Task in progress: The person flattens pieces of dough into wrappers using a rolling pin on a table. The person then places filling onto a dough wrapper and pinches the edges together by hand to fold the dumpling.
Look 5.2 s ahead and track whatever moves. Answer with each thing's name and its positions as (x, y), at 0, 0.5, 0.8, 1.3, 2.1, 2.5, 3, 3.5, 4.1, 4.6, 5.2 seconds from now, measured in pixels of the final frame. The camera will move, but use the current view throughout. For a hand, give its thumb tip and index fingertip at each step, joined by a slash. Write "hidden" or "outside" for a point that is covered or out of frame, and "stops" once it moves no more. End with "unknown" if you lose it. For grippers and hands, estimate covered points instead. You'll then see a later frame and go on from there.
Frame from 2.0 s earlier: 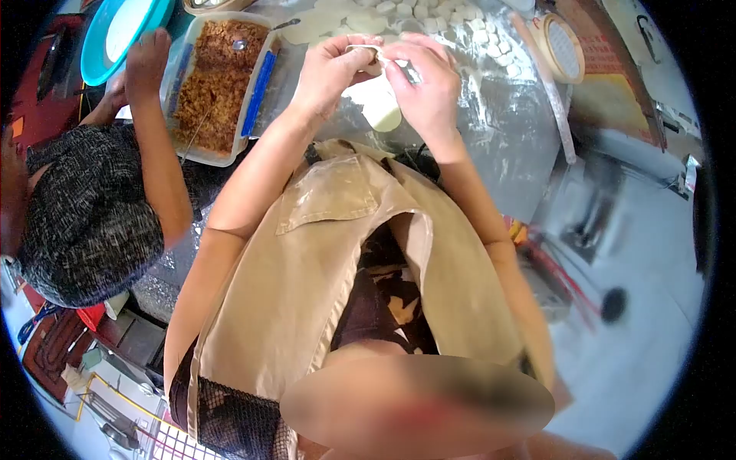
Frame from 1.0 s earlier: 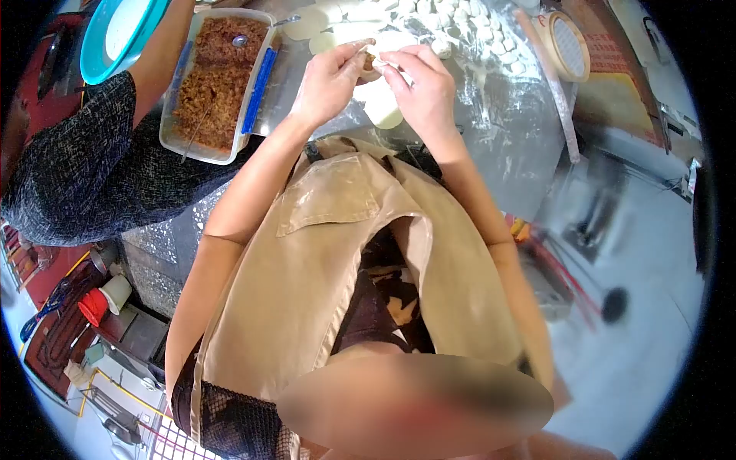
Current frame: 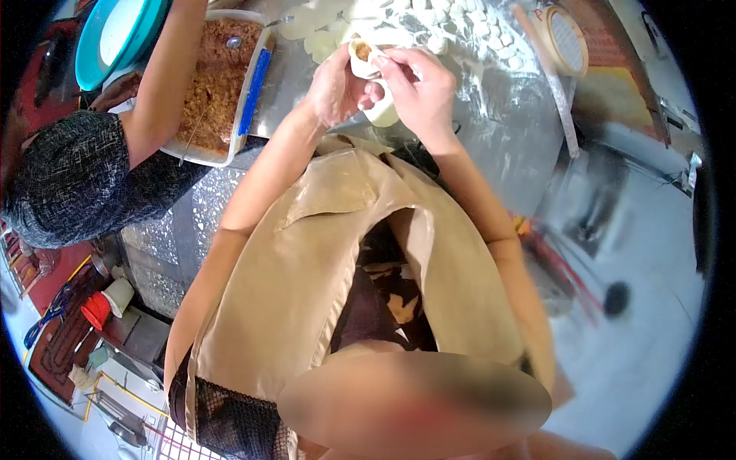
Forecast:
white dumpling with meat filling: (365, 59) (359, 67) (359, 66) (360, 64) (359, 69) (362, 72) (362, 68) (360, 32) (367, 46) (364, 47) (451, 58)
left hand: (353, 38)/(389, 58) (360, 41)/(374, 70) (361, 41)/(376, 67) (351, 39)/(381, 53) (352, 39)/(377, 67) (365, 41)/(379, 71) (377, 38)/(382, 68) (330, 5)/(376, 23) (358, 18)/(385, 43) (337, 17)/(382, 31) (343, 63)/(355, 69)
right hand: (380, 63)/(385, 61) (376, 69)/(379, 61) (373, 68)/(379, 57) (378, 68)/(382, 59) (377, 67)/(380, 59) (380, 72)/(377, 64) (383, 68)/(377, 61) (376, 51)/(383, 43) (385, 55)/(384, 51) (384, 57)/(392, 46) (456, 62)/(459, 62)

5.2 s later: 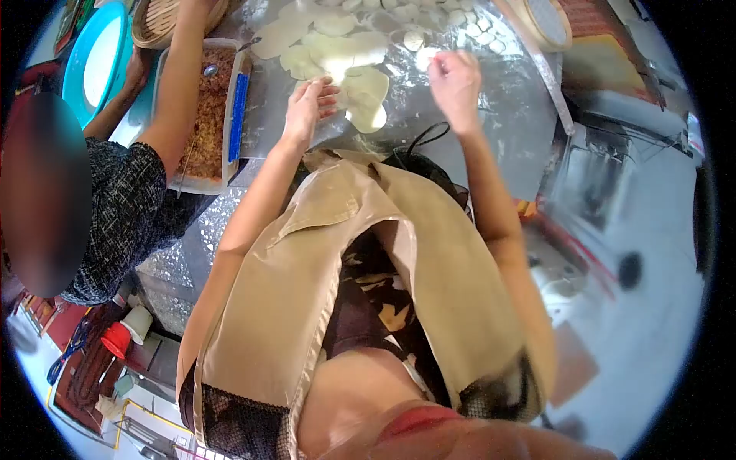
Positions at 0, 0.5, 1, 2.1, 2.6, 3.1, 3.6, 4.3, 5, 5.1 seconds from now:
white dumpling with meat filling: (428, 59) (443, 55) stops
round dough wrapper / dumpling: hidden (328, 51) (317, 42) (220, 175) (242, 159) (251, 176) (254, 178) (253, 193) (238, 195) (237, 195)
metal spoon: (238, 51) (238, 51) (238, 51) hidden hidden (241, 110) (231, 120) (229, 108) (227, 103) (232, 98)
left hand: (320, 79)/(333, 81) (333, 44)/(323, 33) (337, 59)/(328, 46) (219, 180)/(210, 175) (243, 164)/(240, 146) (252, 173)/(255, 161) (253, 178)/(255, 165) (247, 190)/(252, 176) (231, 192)/(233, 176) (230, 193)/(232, 177)
right hand: (433, 61)/(437, 61) (445, 46)/(445, 43) (432, 50)/(452, 28) (248, 48)/(253, 27) (256, 55)/(250, 58) (242, 104)/(239, 100) (235, 120)/(227, 120) (229, 107)/(233, 108) (225, 90)/(235, 95) (232, 78)/(238, 86)

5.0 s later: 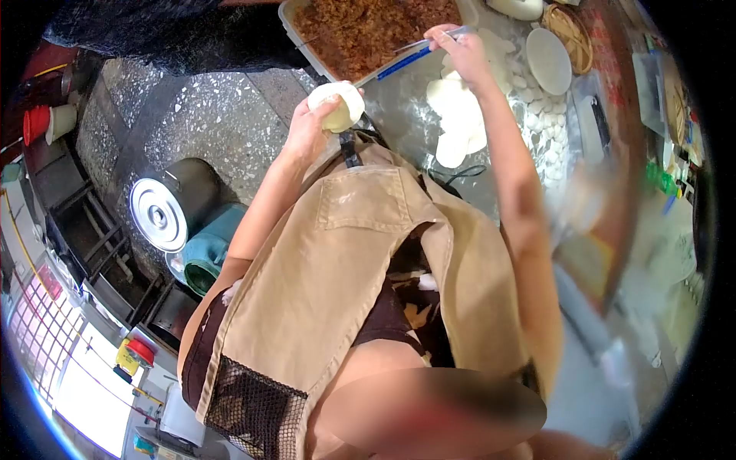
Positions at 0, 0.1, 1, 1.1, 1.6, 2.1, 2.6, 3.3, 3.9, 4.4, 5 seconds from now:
round dough wrapper / dumpling: (337, 106) (335, 105) (438, 64) (447, 71) (467, 73) (405, 108) (496, 157) (521, 178) (520, 190) (505, 193) (513, 198)
metal spoon: (423, 43) (424, 43) (461, 96) (462, 112) (491, 116) (433, 51) hidden hidden hidden hidden hidden
left hand: (338, 99)/(349, 88) (336, 98)/(345, 87) (420, 30)/(447, 39) (434, 36)/(459, 48) (461, 38)/(478, 56) (403, 78)/(421, 85) (509, 140)/(513, 148) (538, 179)/(531, 173) (527, 180)/(524, 180) (514, 191)/(508, 183) (521, 199)/(526, 180)
right hand: (432, 34)/(425, 43) (439, 32)/(430, 40) (463, 152)/(471, 138) (476, 158)/(475, 144) (503, 176)/(512, 164) (454, 64)/(453, 56) (516, 177)/(511, 167) (533, 194)/(538, 189) (534, 206)/(540, 204) (520, 215)/(526, 215) (525, 218)/(531, 217)

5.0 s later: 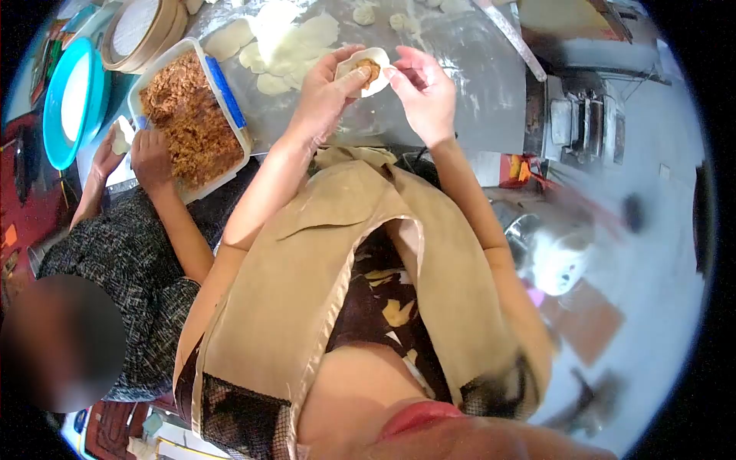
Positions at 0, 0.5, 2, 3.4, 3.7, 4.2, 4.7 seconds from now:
round dough wrapper / dumpling: (365, 72) (381, 69) (378, 59) (379, 47) (376, 53) (373, 53) (374, 60)
left hand: (364, 67)/(359, 48) (383, 59)/(379, 45) (383, 50)/(379, 44) (376, 43)/(380, 37) (365, 24)/(380, 39) (357, 38)/(386, 48) (370, 36)/(384, 56)
right hand: (393, 68)/(397, 60) (404, 70)/(409, 65) (401, 61)/(402, 57) (394, 47)/(400, 43) (393, 52)/(395, 50) (392, 55)/(396, 44) (390, 58)/(391, 50)

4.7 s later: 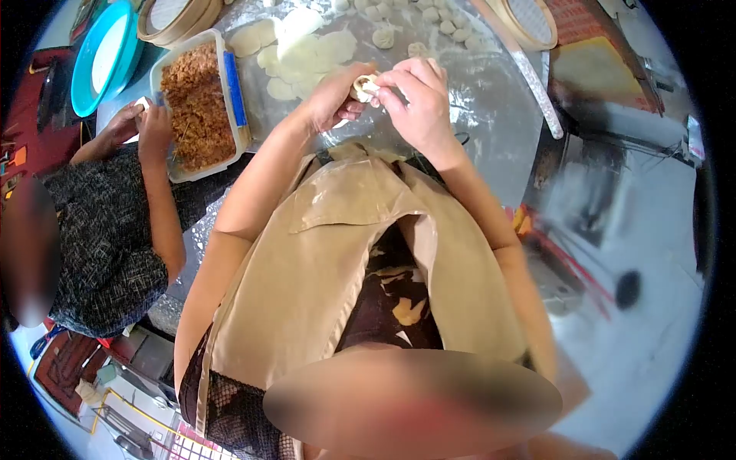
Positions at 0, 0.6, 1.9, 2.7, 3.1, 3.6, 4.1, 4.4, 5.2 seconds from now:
round dough wrapper / dumpling: (366, 89) (366, 88) (362, 64) (365, 68) (378, 87) (432, 77) (446, 82) stops
round dough wrapper: hidden hidden hidden hidden hidden hidden (339, 43) (287, 130) (264, 180)
left hand: (369, 63)/(380, 86) (352, 55)/(375, 80) (328, 41)/(365, 51) (342, 38)/(373, 55) (375, 55)/(389, 86) (337, 62)/(332, 60) (346, 46)/(340, 43) (286, 131)/(279, 119) (256, 179)/(259, 170)
right hand: (381, 90)/(382, 82) (382, 92)/(381, 85) (362, 72)/(373, 73) (374, 65)/(378, 59) (399, 87)/(403, 86) (449, 74)/(450, 76) (447, 66)/(456, 69) (271, 105)/(268, 86) (249, 113)/(244, 114)

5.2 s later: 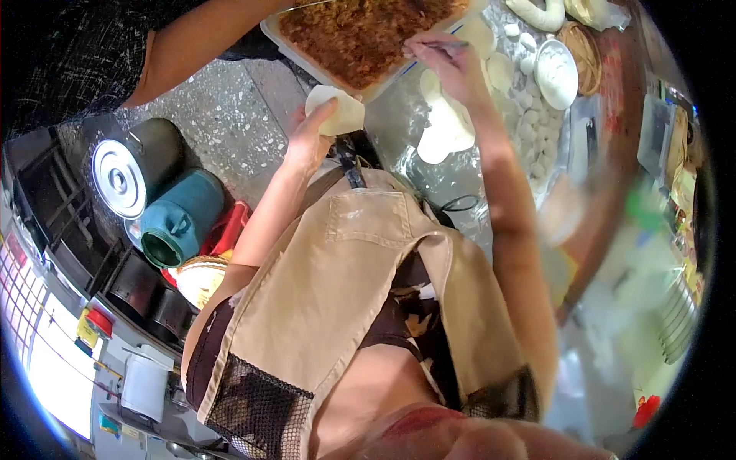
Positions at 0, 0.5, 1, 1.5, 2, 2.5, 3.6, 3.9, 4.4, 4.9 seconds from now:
round dough wrapper: (336, 110) (335, 110) (332, 109) (331, 107) (361, 105) (416, 96) (435, 107) (401, 106) (464, 163) (489, 196)
metal spoon: (432, 47) (424, 35) (441, 24) (438, 29) (458, 30) (451, 163) (476, 163) (436, 53) hidden hidden
left hand: (332, 101)/(340, 93) (333, 101)/(334, 91) (328, 98)/(330, 89) (329, 97)/(331, 85) (346, 92)/(360, 81) (390, 73)/(422, 69) (416, 80)/(445, 84) (377, 78)/(408, 78) (477, 153)/(482, 148) (505, 196)/(502, 191)
right hand: (420, 49)/(411, 40) (421, 30)/(416, 30) (448, 13)/(443, 24) (440, 22)/(432, 23) (471, 22)/(461, 34) (457, 190)/(461, 178) (479, 187)/(486, 184) (442, 57)/(445, 48) (485, 179)/(482, 174) (504, 212)/(509, 208)

